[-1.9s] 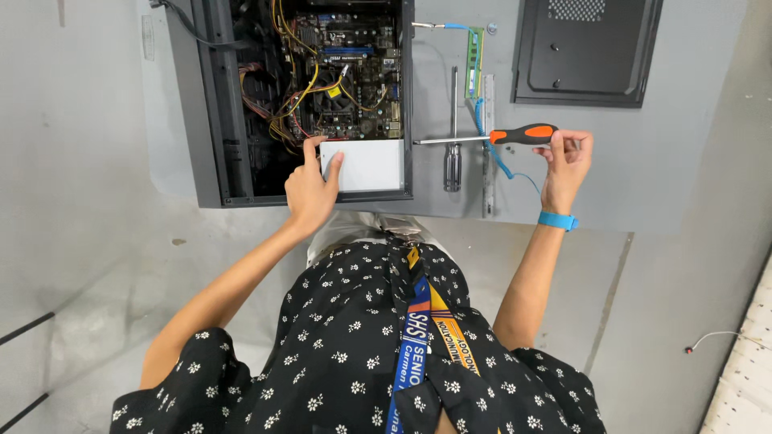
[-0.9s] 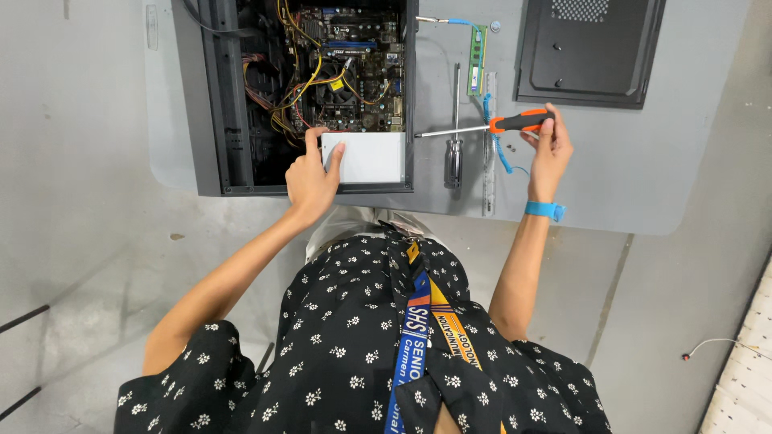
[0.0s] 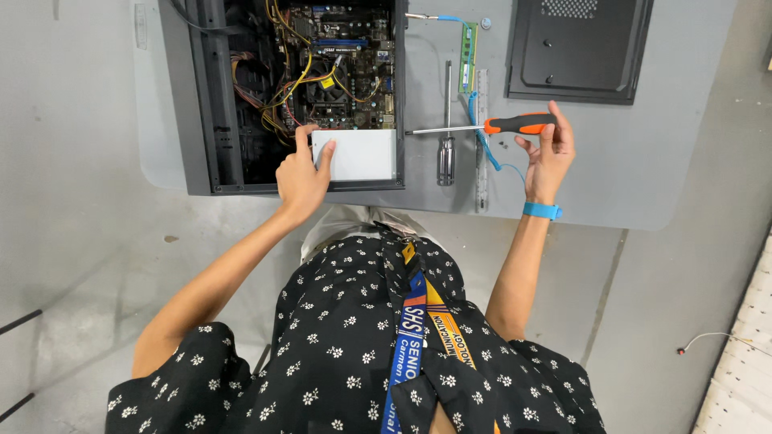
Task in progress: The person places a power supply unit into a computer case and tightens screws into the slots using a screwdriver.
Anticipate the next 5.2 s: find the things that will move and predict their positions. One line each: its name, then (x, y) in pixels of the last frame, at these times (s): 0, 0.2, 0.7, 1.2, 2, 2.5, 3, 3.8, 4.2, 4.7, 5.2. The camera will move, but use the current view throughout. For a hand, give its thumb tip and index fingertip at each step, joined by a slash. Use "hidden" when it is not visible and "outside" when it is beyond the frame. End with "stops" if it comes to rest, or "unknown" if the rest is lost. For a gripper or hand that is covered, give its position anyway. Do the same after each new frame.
orange and black screwdriver: (499, 125) (499, 122) (499, 119) (499, 125) (495, 145) (496, 133) (497, 133) (492, 133) (495, 129) (495, 136) (494, 130)
right hand: (552, 123)/(558, 102) (551, 122)/(560, 97) (551, 118)/(556, 100) (555, 118)/(552, 111) (548, 126)/(542, 153) (550, 112)/(544, 130) (541, 130)/(540, 128) (542, 117)/(538, 132) (531, 127)/(539, 103) (537, 119)/(523, 132) (523, 113)/(523, 121)

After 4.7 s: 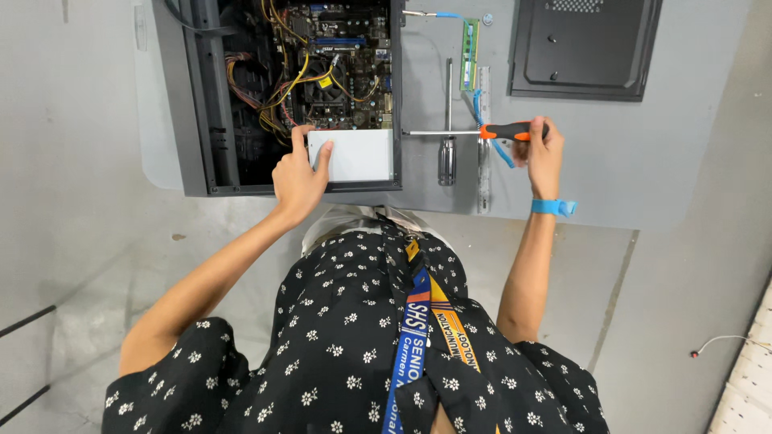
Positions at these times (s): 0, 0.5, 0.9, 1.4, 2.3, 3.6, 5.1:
orange and black screwdriver: (495, 131) (494, 125) (495, 121) (515, 129) (537, 197) (548, 185) (549, 199)
small metal screw: hidden hidden hidden hidden (501, 142) (465, 126) (422, 152)
left hand: (329, 143)/(312, 131) (330, 144)/(313, 132) (329, 143)/(312, 131) (328, 144)/(311, 131) (320, 138)/(305, 136) (467, 146)/(454, 100) (427, 152)/(435, 147)
right hand: (537, 113)/(523, 127) (523, 107)/(523, 116) (534, 112)/(535, 97) (533, 126)/(554, 122) (552, 203)/(554, 216) (581, 196)/(573, 199) (588, 209)/(593, 202)

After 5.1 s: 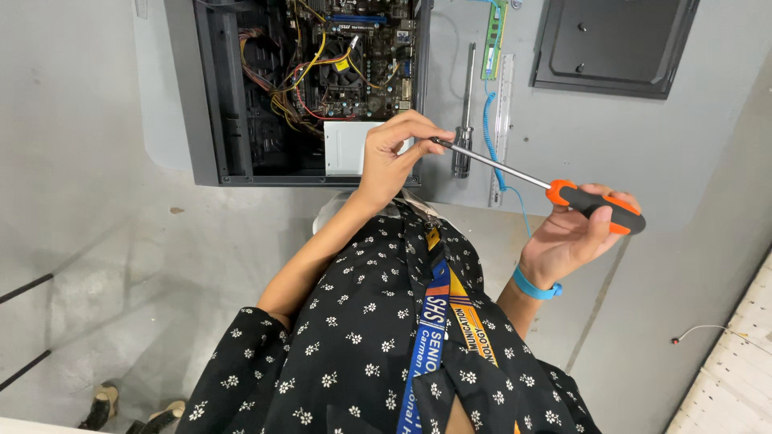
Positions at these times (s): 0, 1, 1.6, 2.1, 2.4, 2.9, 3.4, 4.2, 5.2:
orange and black screwdriver: (564, 194) (568, 191) (521, 180) (495, 171) (467, 157) (460, 156) (461, 160) (459, 155) (463, 154)
open black computer case: (302, 75) (302, 75) (286, 69) (265, 84) (251, 83) stops
small metal screw: (434, 140) (449, 135) (429, 137) (398, 158) (377, 151) (373, 148) (375, 153) (372, 147) (373, 153)
left hand: (440, 140)/(449, 135) (378, 116)/(351, 84) (345, 190)/(306, 158) (318, 187)/(288, 161) (296, 180)/(267, 154) (293, 174)/(267, 151) (298, 176)/(273, 154) stops
right hand: (606, 207)/(610, 198) (600, 207)/(611, 195) (549, 189)/(563, 186) (521, 171)/(535, 165) (492, 157)/(508, 150) (486, 157)/(498, 149) (487, 160)/(498, 153) (478, 151)/(493, 154) (518, 142)/(508, 149)

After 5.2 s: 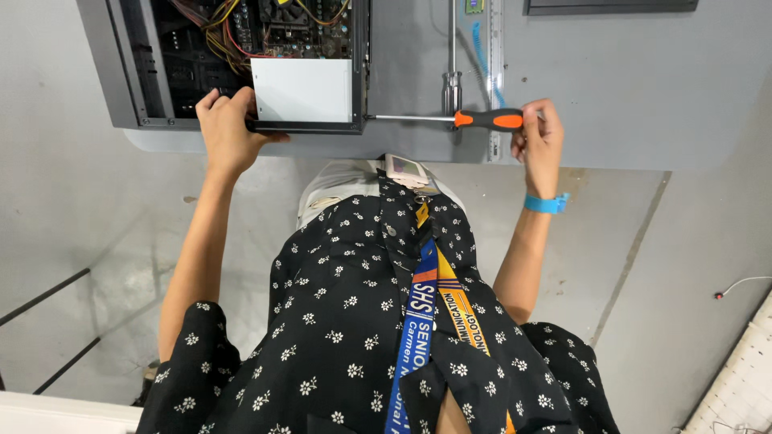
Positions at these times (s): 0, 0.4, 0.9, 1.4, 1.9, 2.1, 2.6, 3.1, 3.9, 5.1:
orange and black screwdriver: (468, 118) (470, 121) (469, 132) (470, 138) (472, 127) (471, 129) (466, 130) (470, 132) (467, 132) (466, 125)
right hand: (530, 104)/(519, 112) (535, 102)/(521, 104) (521, 127)/(520, 116) (531, 122)/(519, 142) (532, 99)/(530, 119) (535, 115)/(505, 117) (528, 120)/(505, 125) (509, 124)/(520, 111) (502, 132)/(517, 121) (504, 125)/(510, 117)

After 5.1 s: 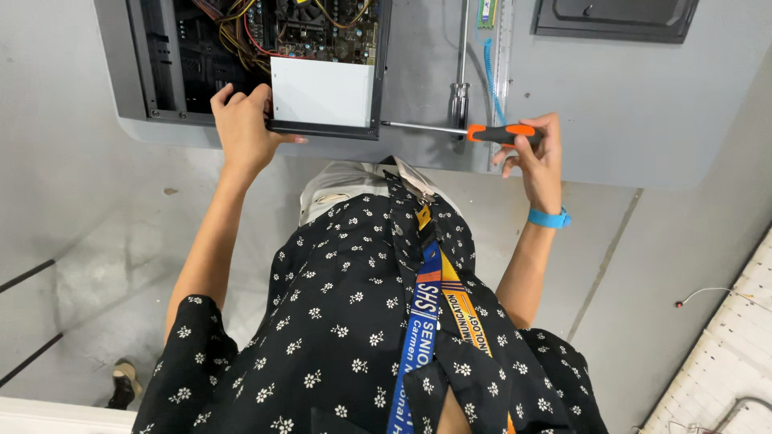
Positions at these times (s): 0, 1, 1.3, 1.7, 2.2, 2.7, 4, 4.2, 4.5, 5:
orange and black screwdriver: (480, 133) (483, 138) (481, 143) (484, 146) (466, 160) (660, 355) (671, 226) (571, 156) (527, 158) (532, 157)
open black computer case: (245, 39) (248, 34) (254, 21) (262, 26) (247, 38) (233, 27) (249, 23) (246, 21) (240, 25) (237, 19)
small metal screw: (384, 123) (386, 120) (386, 121) (390, 127) (375, 139) hidden hidden hidden hidden hidden
left hand: (300, 145)/(272, 111) (301, 138)/(274, 101) (302, 138)/(275, 102) (305, 138)/(282, 106) (299, 155)/(272, 125) (294, 157)/(261, 128) (298, 161)/(264, 130) (294, 163)/(266, 127) (292, 164)/(263, 128) (293, 170)/(261, 134)
right hand: (518, 135)/(524, 128) (491, 148)/(498, 134) (484, 154)/(495, 143) (484, 156)/(505, 147) (470, 175)/(480, 169) (576, 366)/(581, 345) (606, 213)/(629, 215) (570, 171)/(588, 166) (525, 171)/(535, 159) (530, 173)/(539, 161)

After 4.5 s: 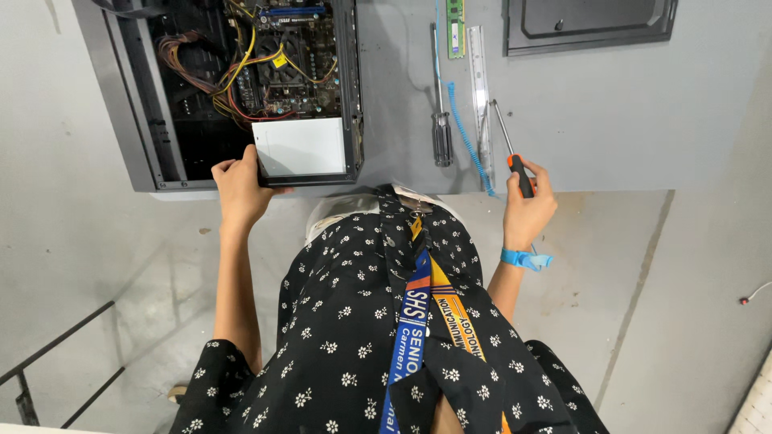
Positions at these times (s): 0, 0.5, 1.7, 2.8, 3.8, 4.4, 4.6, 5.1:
orange and black screwdriver: (515, 163) (519, 161) (485, 194) (484, 190) (495, 197) stops
small metal screw: (493, 102) (499, 94) (411, 109) (404, 104) (401, 118) (411, 134) (412, 137) (411, 148)
left hand: (290, 193)/(261, 163) (291, 199)/(259, 169) (401, 106)/(404, 98) (394, 99)/(400, 95) (402, 117)/(407, 110) (417, 132)/(424, 134) (418, 134)/(426, 137) (424, 161)/(431, 133)
right hand: (515, 175)/(522, 163) (519, 176)/(526, 164) (497, 208)/(499, 187) (496, 206)/(500, 186) (495, 211)/(510, 199) (499, 208)/(510, 192) stops

